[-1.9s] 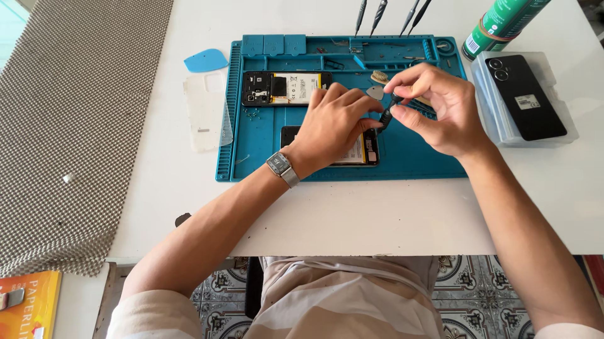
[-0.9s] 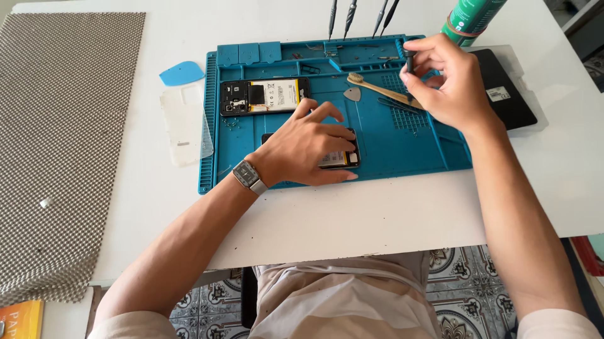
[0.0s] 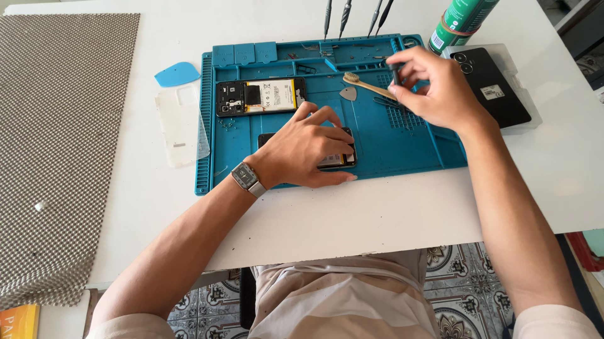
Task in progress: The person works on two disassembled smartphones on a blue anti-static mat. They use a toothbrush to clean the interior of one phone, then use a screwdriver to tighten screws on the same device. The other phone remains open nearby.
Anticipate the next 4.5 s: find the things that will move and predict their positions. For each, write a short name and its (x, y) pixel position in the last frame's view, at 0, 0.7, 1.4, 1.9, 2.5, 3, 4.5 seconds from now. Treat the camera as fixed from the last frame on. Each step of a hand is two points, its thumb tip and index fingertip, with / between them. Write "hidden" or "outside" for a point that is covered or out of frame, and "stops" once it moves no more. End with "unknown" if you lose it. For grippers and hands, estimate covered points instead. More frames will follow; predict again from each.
dark gray precision screwdriver: (396, 81) (368, 95) (378, 88) (372, 91) (370, 94) (360, 100) (348, 106)
left hand: (351, 182)/(344, 158) (354, 147)/(359, 132) (355, 138)/(345, 133) (354, 138)/(342, 132) (352, 137)/(341, 132) (333, 121)/(326, 121) (330, 124)/(322, 125)
right hand: (393, 89)/(391, 65) (367, 86)/(374, 58) (383, 74)/(397, 44) (373, 83)/(393, 58) (370, 89)/(390, 65) (358, 96)/(370, 70) (343, 106)/(352, 81)

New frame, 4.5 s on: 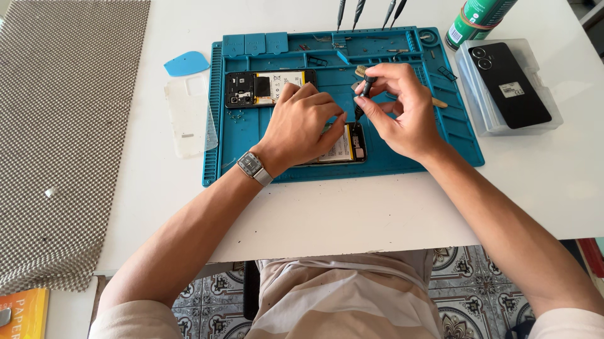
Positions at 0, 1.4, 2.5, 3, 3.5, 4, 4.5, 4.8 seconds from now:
dark gray precision screwdriver: (362, 100) (360, 102) (431, 69) (433, 77) (423, 84) (425, 86) (382, 91) (383, 89)
left hand: (343, 118)/(334, 119) (341, 118)/(338, 114) (343, 120)/(339, 118) (347, 122)/(343, 119) (348, 123)/(344, 122) (350, 125)/(345, 122) (365, 146)/(357, 132) (365, 144)/(357, 135)
right hand: (357, 100)/(368, 74) (356, 107)/(363, 89) (423, 70)/(435, 44) (426, 84)/(424, 58) (417, 92)/(414, 64) (418, 85)/(418, 57) (382, 87)/(392, 52) (382, 84)/(392, 51)

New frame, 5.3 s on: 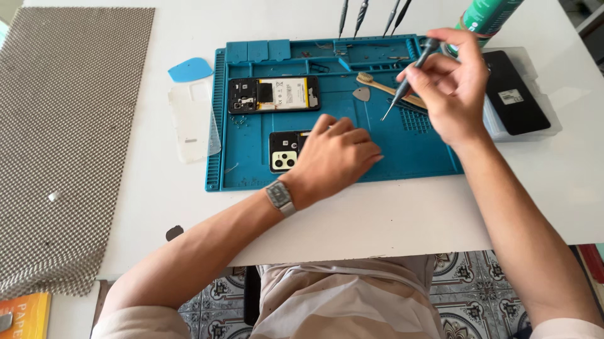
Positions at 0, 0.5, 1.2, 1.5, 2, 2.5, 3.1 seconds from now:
dark gray precision screwdriver: (409, 80) (402, 85) (390, 88) (391, 88) (390, 90) (388, 92) (343, 89)
left hand: (379, 158)/(371, 153) (374, 145)/(364, 135) (366, 132)/(358, 129) (368, 133)/(355, 130) (371, 137)/(353, 132) (371, 136)/(352, 128) (290, 101)/(286, 105)
right hand: (410, 70)/(429, 42) (403, 76)/(422, 50) (391, 84)/(411, 57) (390, 85)/(412, 59) (391, 87)/(413, 60) (388, 89)/(412, 63) (346, 94)/(367, 54)

